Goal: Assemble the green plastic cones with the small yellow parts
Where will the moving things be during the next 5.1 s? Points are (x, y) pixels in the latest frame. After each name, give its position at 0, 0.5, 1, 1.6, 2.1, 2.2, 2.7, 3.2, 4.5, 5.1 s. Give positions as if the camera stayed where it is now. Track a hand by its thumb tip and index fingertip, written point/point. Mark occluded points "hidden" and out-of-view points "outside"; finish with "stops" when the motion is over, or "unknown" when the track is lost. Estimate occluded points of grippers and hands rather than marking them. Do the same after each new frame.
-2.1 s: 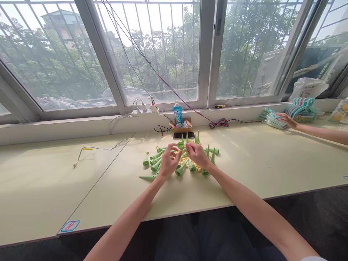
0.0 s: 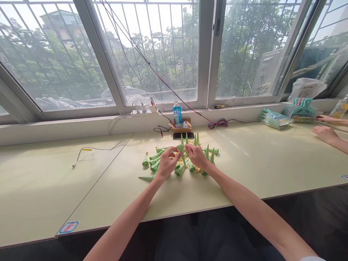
left hand: (184, 153)/(180, 151) (177, 147)/(180, 156) (177, 146)/(179, 163) (185, 154)/(183, 147) (176, 147)/(180, 159) (177, 147)/(181, 160) (185, 152)/(183, 154) (183, 151)/(182, 152) (183, 151)/(182, 160) (183, 154)/(184, 147)

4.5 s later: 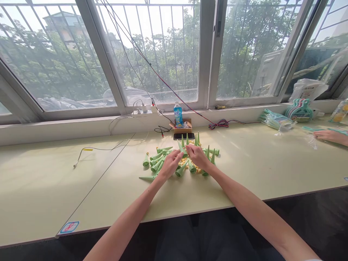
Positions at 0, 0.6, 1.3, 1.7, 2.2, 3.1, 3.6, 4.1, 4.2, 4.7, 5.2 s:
green plastic cone with yellow part: (181, 148) (182, 150) (181, 149) (182, 150) (182, 147) (181, 147) (181, 149) (177, 153) (180, 152) (188, 151) (188, 153)
left hand: (183, 152)/(183, 160) (184, 155)/(185, 147) (183, 150)/(181, 161) (185, 155)/(182, 154) (178, 148)/(181, 158) (185, 154)/(184, 150) (183, 153)/(182, 149) (177, 147)/(180, 159) (181, 148)/(181, 156) (188, 153)/(190, 147) (183, 150)/(182, 163)
right hand: (186, 145)/(191, 155) (185, 146)/(190, 155) (186, 147)/(191, 154) (186, 146)/(191, 154) (186, 145)/(188, 153) (186, 146)/(192, 154) (186, 147)/(190, 156) (183, 148)/(184, 155) (185, 148)/(186, 155) (195, 146)/(197, 156) (194, 151)/(194, 157)

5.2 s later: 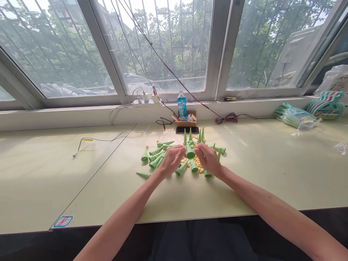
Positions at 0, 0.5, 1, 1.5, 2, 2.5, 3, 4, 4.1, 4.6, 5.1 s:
left hand: (184, 148)/(182, 161) (193, 157)/(193, 156) (189, 151)/(188, 147) (190, 150)/(185, 161) (194, 157)/(190, 155) (187, 147)/(187, 154) (187, 148)/(184, 161) (193, 157)/(195, 142) (193, 157)/(195, 142) (191, 156)/(195, 144) (189, 150)/(188, 141)

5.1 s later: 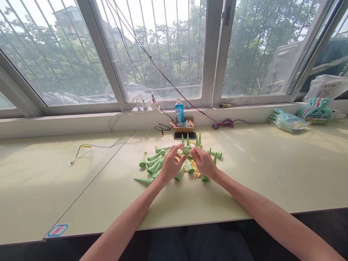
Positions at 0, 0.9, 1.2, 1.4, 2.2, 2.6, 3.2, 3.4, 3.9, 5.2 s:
left hand: (187, 155)/(186, 146) (188, 155)/(181, 164) (190, 158)/(186, 159) (190, 158)/(187, 158) (178, 146)/(184, 169) (181, 149)/(187, 169) (188, 156)/(191, 156) (189, 159)/(192, 150) (187, 153)/(184, 152) (190, 159)/(187, 152)

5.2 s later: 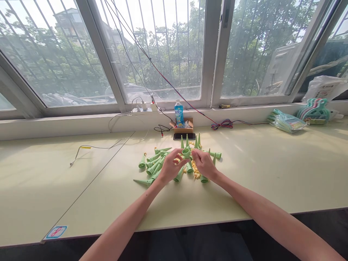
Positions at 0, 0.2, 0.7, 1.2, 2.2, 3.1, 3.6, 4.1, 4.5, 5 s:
green plastic cone with yellow part: (186, 153) (186, 152) (184, 154) (186, 157) (186, 154) (186, 157) (187, 154) (186, 157) (183, 162) (182, 164)
left hand: (189, 159)/(186, 153) (189, 158)/(187, 155) (180, 149)/(185, 168) (184, 153)/(183, 169) (191, 162)/(192, 155) (187, 155)/(179, 166) (190, 160)/(185, 162) (189, 155)/(188, 153) (188, 154)/(189, 151) (189, 157)/(191, 153)

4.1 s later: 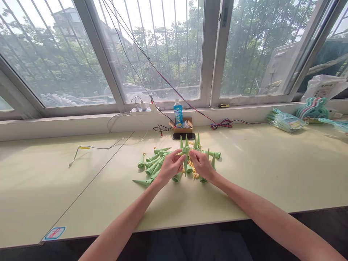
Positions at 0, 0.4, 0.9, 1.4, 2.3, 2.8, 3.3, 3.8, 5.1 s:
green plastic cone with yellow part: (185, 157) (182, 162) (181, 164) (181, 164) (182, 163) (182, 164) (182, 164) (182, 162) (184, 171)
left hand: (188, 155)/(187, 152) (187, 154)/(188, 151) (189, 157)/(191, 152) (188, 159)/(189, 152) (187, 153)/(192, 156) (189, 156)/(192, 152) (189, 157)/(192, 153) (187, 153)/(191, 153) (184, 160)/(183, 161)
right hand: (190, 152)/(195, 162) (188, 154)/(195, 163) (189, 154)/(193, 164) (189, 155)/(194, 165) (188, 154)/(193, 164) (189, 155)/(194, 164) (188, 155)/(193, 164) (188, 155)/(193, 164) (191, 160)/(189, 160)

